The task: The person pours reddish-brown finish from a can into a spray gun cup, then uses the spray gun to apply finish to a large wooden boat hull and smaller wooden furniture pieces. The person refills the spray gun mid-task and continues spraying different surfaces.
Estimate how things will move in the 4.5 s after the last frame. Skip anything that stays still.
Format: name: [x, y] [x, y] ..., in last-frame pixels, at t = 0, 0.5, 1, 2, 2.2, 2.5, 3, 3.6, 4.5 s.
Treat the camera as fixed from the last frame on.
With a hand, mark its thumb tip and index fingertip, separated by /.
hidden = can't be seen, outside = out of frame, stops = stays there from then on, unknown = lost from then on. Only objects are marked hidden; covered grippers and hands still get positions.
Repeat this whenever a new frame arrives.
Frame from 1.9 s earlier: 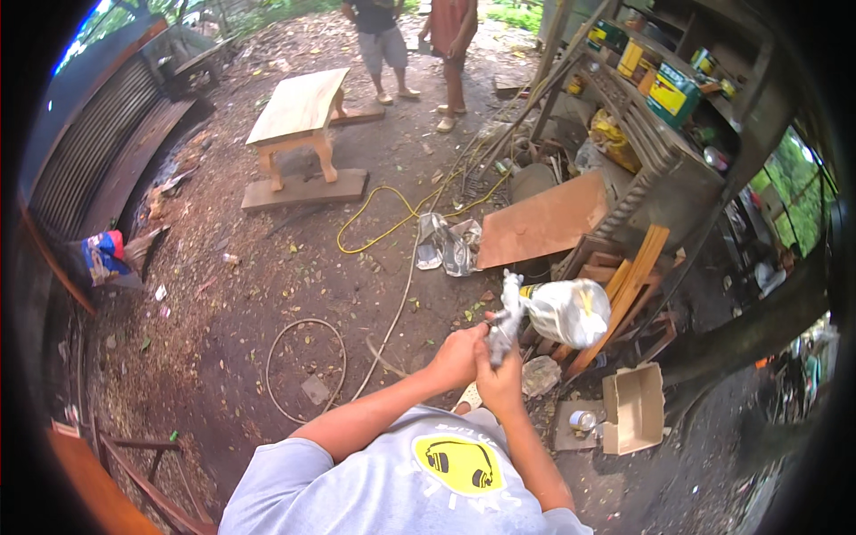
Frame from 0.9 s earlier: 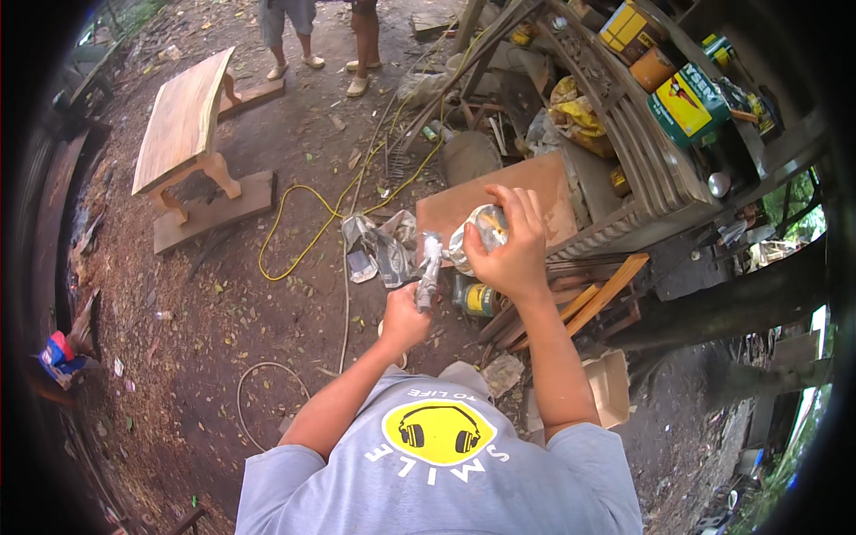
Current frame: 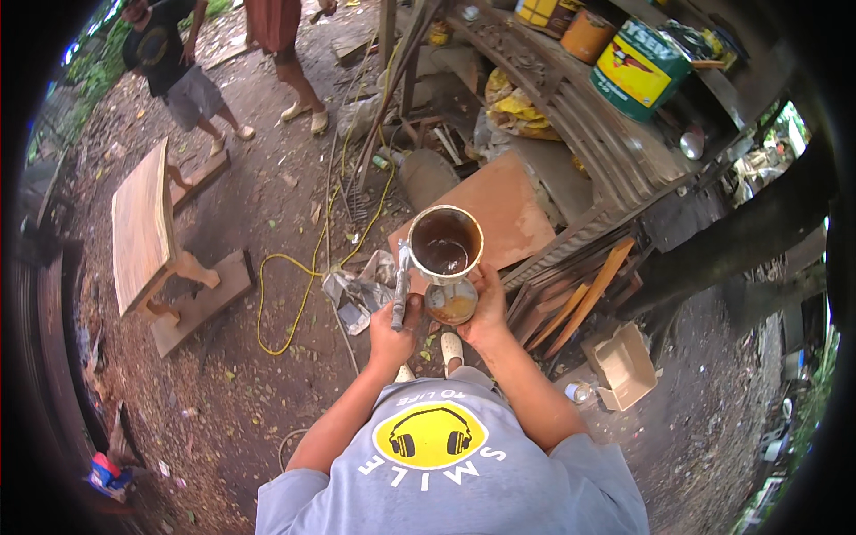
metal spray gun with paint-streaked cup: [425, 257] [425, 235] [391, 243] [563, 132] [566, 134] [570, 138] [564, 139] [562, 143] [559, 147]
round metal cup lid: [451, 300] [448, 280] [423, 284] [557, 188] [560, 189] [562, 190] [557, 191] [556, 193] [553, 198]
long beige air hose: [346, 341] hidden hidden [474, 293] stops
left hand: [418, 298]/[419, 306] [420, 273]/[423, 289] [398, 282]/[398, 300] [546, 171]/[529, 185] [549, 170]/[530, 189] [552, 170]/[530, 190] [548, 172]/[527, 191] [547, 177]/[526, 197] [541, 181]/[523, 202]
right hand: [479, 263]/[447, 260] [652, 104]/[648, 107] [683, 50]/[685, 60] [691, 35]/[689, 44] [694, 38]/[690, 45] [693, 44]/[688, 48] [689, 49]/[688, 48] stops

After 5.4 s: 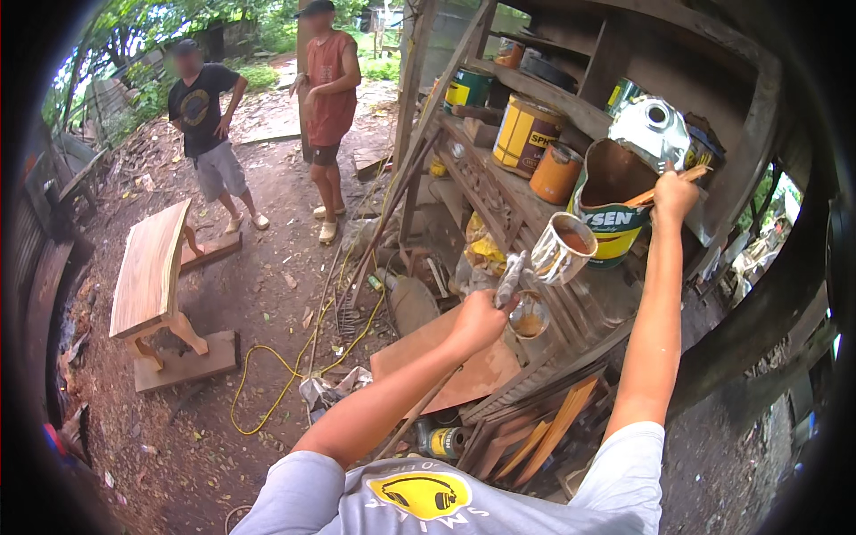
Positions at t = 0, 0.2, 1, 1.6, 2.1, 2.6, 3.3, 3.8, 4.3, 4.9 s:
metal spray gun with paint-streaked cup: [540, 263] [557, 253] [522, 270] [480, 325] [438, 347] [383, 360] [338, 381] [334, 381] [322, 375] [313, 378]
round metal cup lid: [528, 317] [542, 309] [512, 330] [477, 374] [453, 328] [363, 350] [312, 368] [307, 377] [302, 361] [251, 368]
large green and yellow Boysen can with stir stick: [615, 203] [624, 214] [616, 224] stops
long beige air hose: [409, 421] [422, 410] [424, 415] [273, 518] [261, 517] [244, 509] hidden hidden hidden [223, 501]
left hand: [519, 295]/[506, 309] [532, 289]/[520, 298] [496, 312]/[484, 332] [441, 373]/[445, 356] [408, 389]/[412, 380] [370, 399]/[374, 401] [329, 414]/[330, 426] [323, 416]/[320, 428] [310, 416]/[312, 427] [303, 420]/[309, 421]
right hand: [665, 160]/[667, 172] [678, 174]/[676, 182] [692, 200]/[702, 217] [499, 347]/[473, 344] [449, 319]/[437, 290] [361, 355]/[350, 315] [311, 400]/[284, 365] [305, 406]/[273, 371] [295, 382]/[271, 346] [238, 368]/[247, 325]

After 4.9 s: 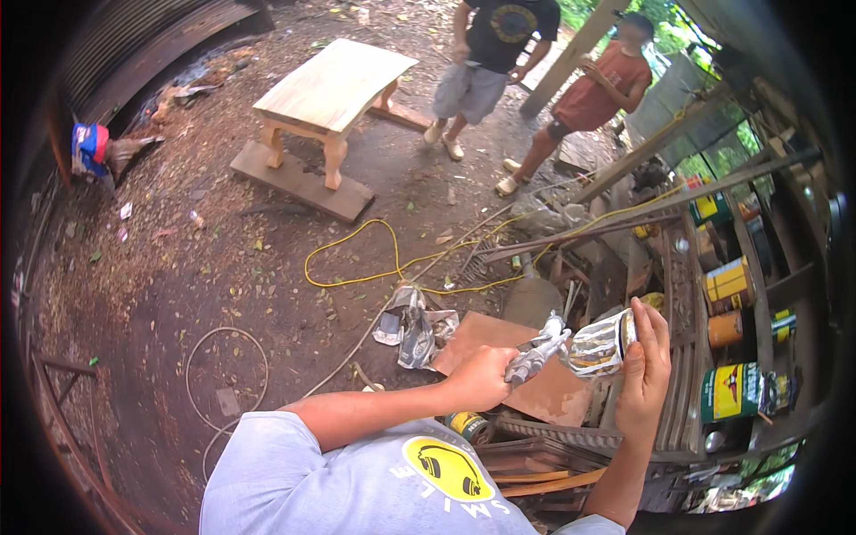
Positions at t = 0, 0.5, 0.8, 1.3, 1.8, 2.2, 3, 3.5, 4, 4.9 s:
metal spray gun with paint-streaked cup: [568, 348] [543, 331] [531, 338] [533, 381] [483, 438] [400, 485] outside [297, 534] outside hidden
round metal cup lid: [627, 340] [604, 325] [611, 338] [623, 405] [580, 490] outside outside outside outside hidden
long beige air hose: [328, 377] [302, 416] [311, 447] [351, 484] [347, 522] outside outside outside outside hidden
left hand: [529, 372]/[517, 371] [507, 366]/[497, 362] [508, 378]/[492, 379] [513, 425]/[497, 424] [470, 477]/[458, 469] [401, 524]/[395, 516] outside outside outside unknown
right hand: [636, 339]/[637, 303] [603, 332]/[603, 285] [610, 362]/[599, 308] [631, 432]/[605, 394] [575, 508]/[556, 468] outside outside outside outside unknown

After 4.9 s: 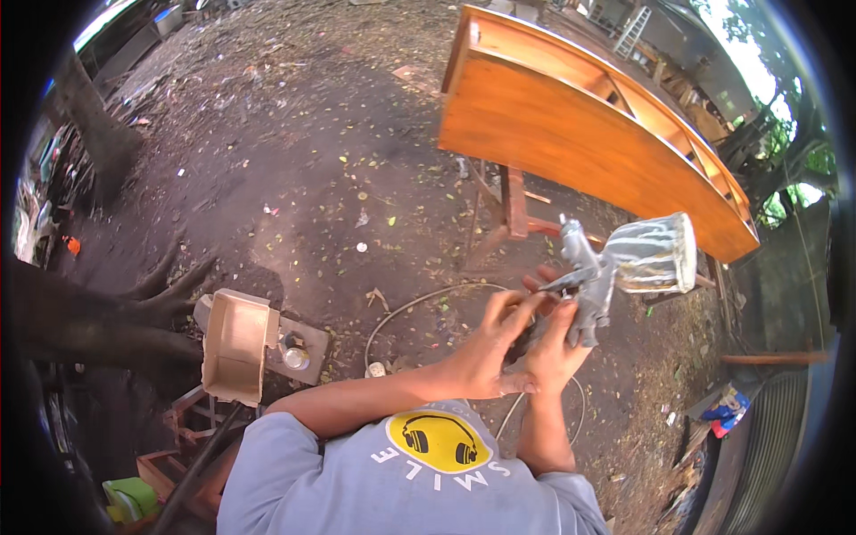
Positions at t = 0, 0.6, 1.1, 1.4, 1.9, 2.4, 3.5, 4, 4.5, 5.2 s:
metal spray gun with paint-streaked cup: [610, 270] [594, 55] [535, 11] outside [265, 78] [320, 96] [339, 73] [325, 86] [330, 93] [334, 75]
round metal cup lid: [686, 253] hidden hidden hidden [250, 31] [325, 98] [343, 70] [323, 86] [329, 95] [328, 73]
long beige air hose: [435, 294] [412, 185] [409, 100] [375, 118] [281, 109] [292, 88] [324, 64] [311, 81] [315, 82] [323, 78]
left hand: [539, 393]/[535, 300] [330, 222]/[327, 233] [365, 140]/[360, 153] [320, 175]/[319, 178] [333, 121]/[330, 122] [315, 80]/[310, 81] [349, 64]/[344, 66] [347, 77]/[341, 78] stops
right hand: [565, 300]/[567, 275] [590, 73]/[570, 69] [528, 7]/[538, 20] outside/[481, 14] [263, 86]/[265, 103] [300, 91]/[312, 98] [330, 68]/[325, 74] [316, 82]/[320, 87] [315, 88]/[321, 92] [320, 71]/[329, 76]

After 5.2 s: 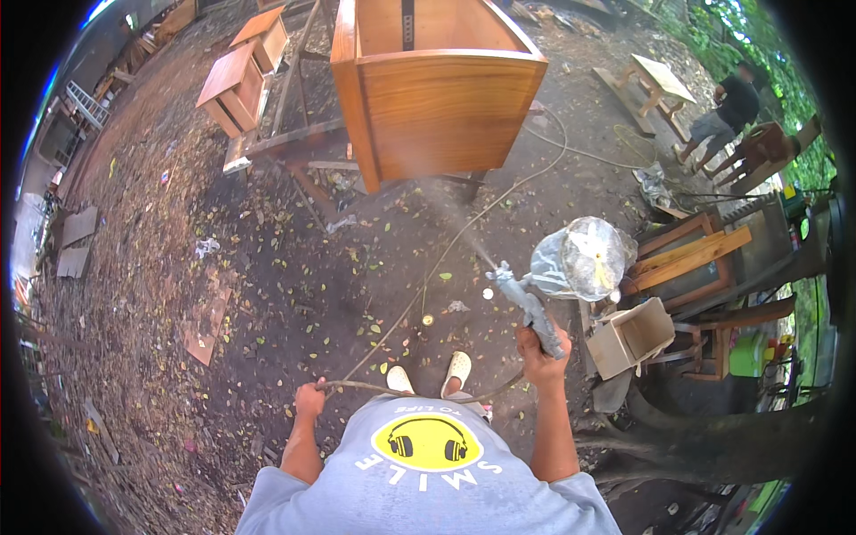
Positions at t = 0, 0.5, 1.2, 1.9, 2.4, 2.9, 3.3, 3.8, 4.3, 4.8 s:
metal spray gun with paint-streaked cup: [546, 281] [619, 270] [658, 244] [409, 299] [235, 310] [153, 303] [142, 223] [168, 126] [65, 202] [157, 27]
round metal cup lid: [594, 257] [682, 255] [721, 227] [402, 261] [236, 283] [147, 279] [144, 198] [163, 93] hidden outside
long beige air hose: [401, 392] [433, 386] [451, 376] [362, 399] [258, 418] [181, 420] [119, 328] [128, 230] [134, 221] [152, 168]
left hand: [322, 378]/[319, 389] [329, 374]/[327, 386] [343, 374]/[339, 385] [328, 402]/[325, 414] [243, 419]/[247, 430] [165, 444]/[170, 449] [101, 300]/[113, 309] [127, 212]/[127, 222] [164, 195]/[162, 195] [181, 172]/[179, 177]
right hand: [520, 331]/[531, 302] [580, 305]/[571, 315] [618, 274]/[605, 286] [422, 350]/[418, 302] [256, 357]/[236, 323] [166, 332]/[160, 309] [144, 249]/[146, 233] [162, 149]/[170, 149] [85, 199]/[100, 217] [167, 38]/[172, 50]

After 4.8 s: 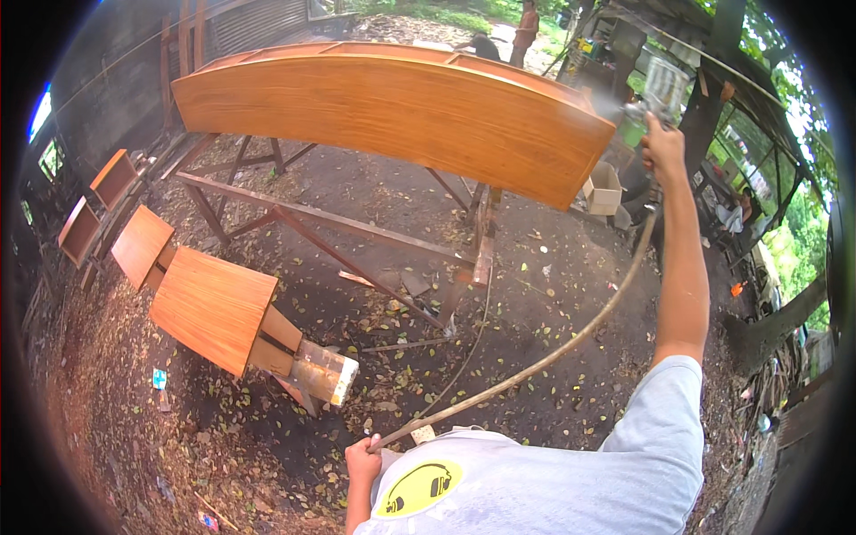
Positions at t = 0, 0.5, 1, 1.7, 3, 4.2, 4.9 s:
metal spray gun with paint-streaked cup: [659, 102] [467, 21] [315, 26] [369, 57] [470, 113] [494, 140] [561, 189]
round metal cup lid: [670, 67] outside outside [367, 19] [487, 71] [509, 102] [585, 155]
long beige air hose: [548, 358] [407, 311] [307, 247] [368, 272] [399, 330] [418, 335] [438, 351]
left hand: [377, 437]/[376, 447] [303, 427]/[309, 442] [307, 429]/[310, 437] [309, 438]/[311, 439] [285, 429]/[287, 438] [288, 411]/[288, 426] [294, 413]/[294, 422]
right hand: [647, 112]/[646, 124] [453, 36]/[460, 49] [305, 38]/[308, 45] [362, 78]/[365, 92] [459, 139]/[457, 152] [481, 166]/[480, 173] [540, 205]/[543, 212]

